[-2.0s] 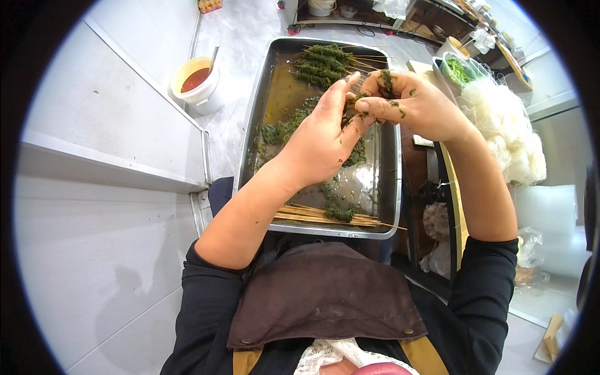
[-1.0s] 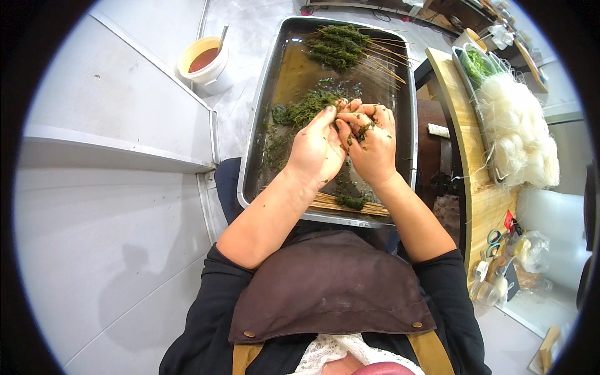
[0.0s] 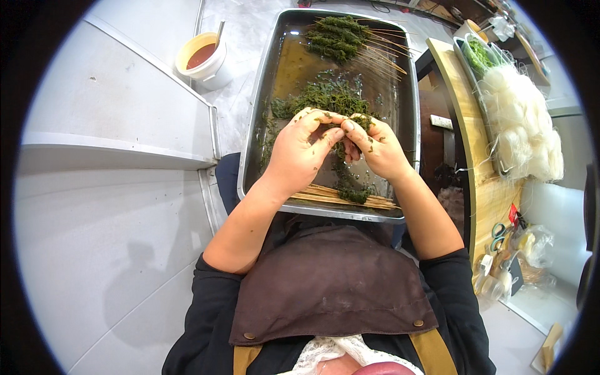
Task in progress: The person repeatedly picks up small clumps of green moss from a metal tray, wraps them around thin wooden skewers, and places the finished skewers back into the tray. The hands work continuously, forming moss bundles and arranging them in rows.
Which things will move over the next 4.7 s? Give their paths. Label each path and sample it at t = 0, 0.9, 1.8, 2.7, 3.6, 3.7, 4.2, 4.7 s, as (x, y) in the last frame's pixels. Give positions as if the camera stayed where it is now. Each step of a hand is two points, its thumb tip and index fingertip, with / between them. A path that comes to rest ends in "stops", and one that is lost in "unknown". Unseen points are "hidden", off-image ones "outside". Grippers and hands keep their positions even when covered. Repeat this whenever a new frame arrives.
green moss clump: (341, 137) (343, 130) (347, 149) (325, 107) (318, 103) (326, 100) (325, 125) (331, 127)
left hand: (337, 132)/(341, 119) (325, 133)/(327, 126) (333, 155)/(332, 152) (298, 98)/(294, 88) (305, 98)/(297, 95) (314, 109)/(308, 103) (311, 127)/(309, 119) (318, 132)/(314, 125)
right hand: (345, 127)/(342, 135) (339, 121)/(339, 117) (341, 140)/(341, 137) (329, 150)/(325, 155) (324, 126)/(326, 118) (344, 103)/(340, 95) (333, 143)/(338, 136) (333, 150)/(338, 148)

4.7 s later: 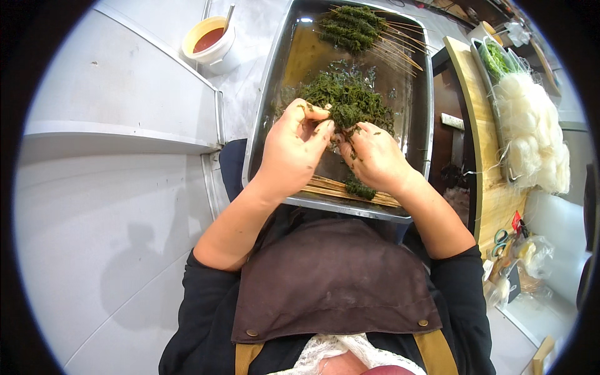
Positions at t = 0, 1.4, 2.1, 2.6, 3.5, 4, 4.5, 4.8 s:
green moss clump: (344, 120) (356, 142) (365, 161) (359, 123) (351, 126) (350, 130) (325, 117) (316, 115)
left hand: (330, 125)/(327, 116) (331, 150)/(331, 142) (340, 166)/(342, 157) (330, 127)/(329, 117) (341, 143)/(337, 134) (343, 145)/(341, 129) (322, 126)/(322, 117) (313, 124)/(319, 112)
right hand: (344, 144)/(350, 142) (344, 152)/(337, 146) (355, 149)/(356, 145) (343, 140)/(337, 158) (359, 124)/(359, 118) (361, 133)/(360, 123) (377, 184)/(381, 179) (389, 196)/(392, 192)

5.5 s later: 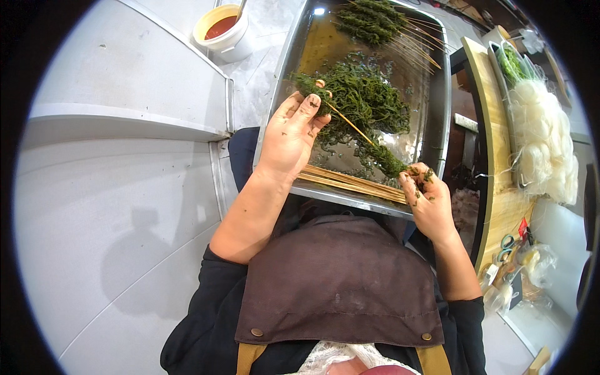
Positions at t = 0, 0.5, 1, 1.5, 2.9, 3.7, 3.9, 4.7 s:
green moss clump: (309, 91) (310, 89) (320, 95) (319, 100) (345, 57) hidden hidden hidden
wooden skewer with moss bundle: (379, 153) (376, 152) (375, 149) (372, 143) (372, 71) hidden hidden hidden
long green moss clump: hidden hidden hidden hidden hidden (356, 111) (380, 71) (442, 8)
left hand: (309, 98)/(316, 87) (315, 103)/(315, 89) (326, 109)/(320, 88) (309, 98)/(322, 89) (333, 70)/(321, 66) (324, 140)/(317, 124) (317, 143)/(314, 130) (317, 145)/(314, 130)
right hand: (402, 177)/(403, 180) (399, 174)/(402, 178) (393, 169)/(394, 171) (391, 164)/(392, 166) (389, 91)/(382, 85) (371, 111)/(375, 111) (444, 30)/(447, 44) unknown

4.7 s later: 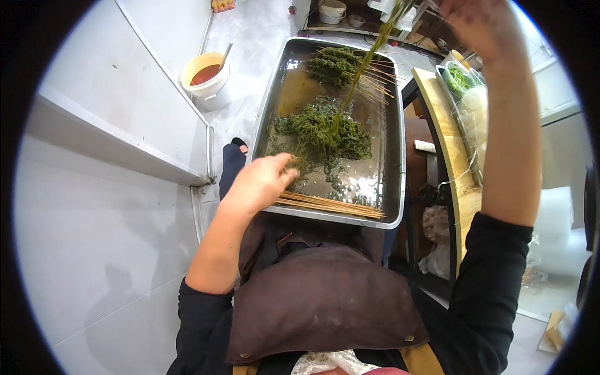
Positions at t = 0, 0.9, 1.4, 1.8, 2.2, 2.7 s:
long green moss clump: (377, 45) (352, 145) (310, 133) (285, 94) (277, 94) (344, 94)
small green moss tuft: hidden hidden hidden (328, 167) (368, 131) (356, 96)
left hand: (295, 169)/(291, 159) (337, 148)/(340, 145) (303, 119)/(314, 117) (284, 84)/(295, 83) (277, 88)/(289, 86) (335, 85)/(350, 84)
right hand: outside (362, 145)/(364, 142) (345, 161)/(345, 154) (323, 177)/(330, 162) (370, 129)/(369, 129) (359, 89)/(357, 89)

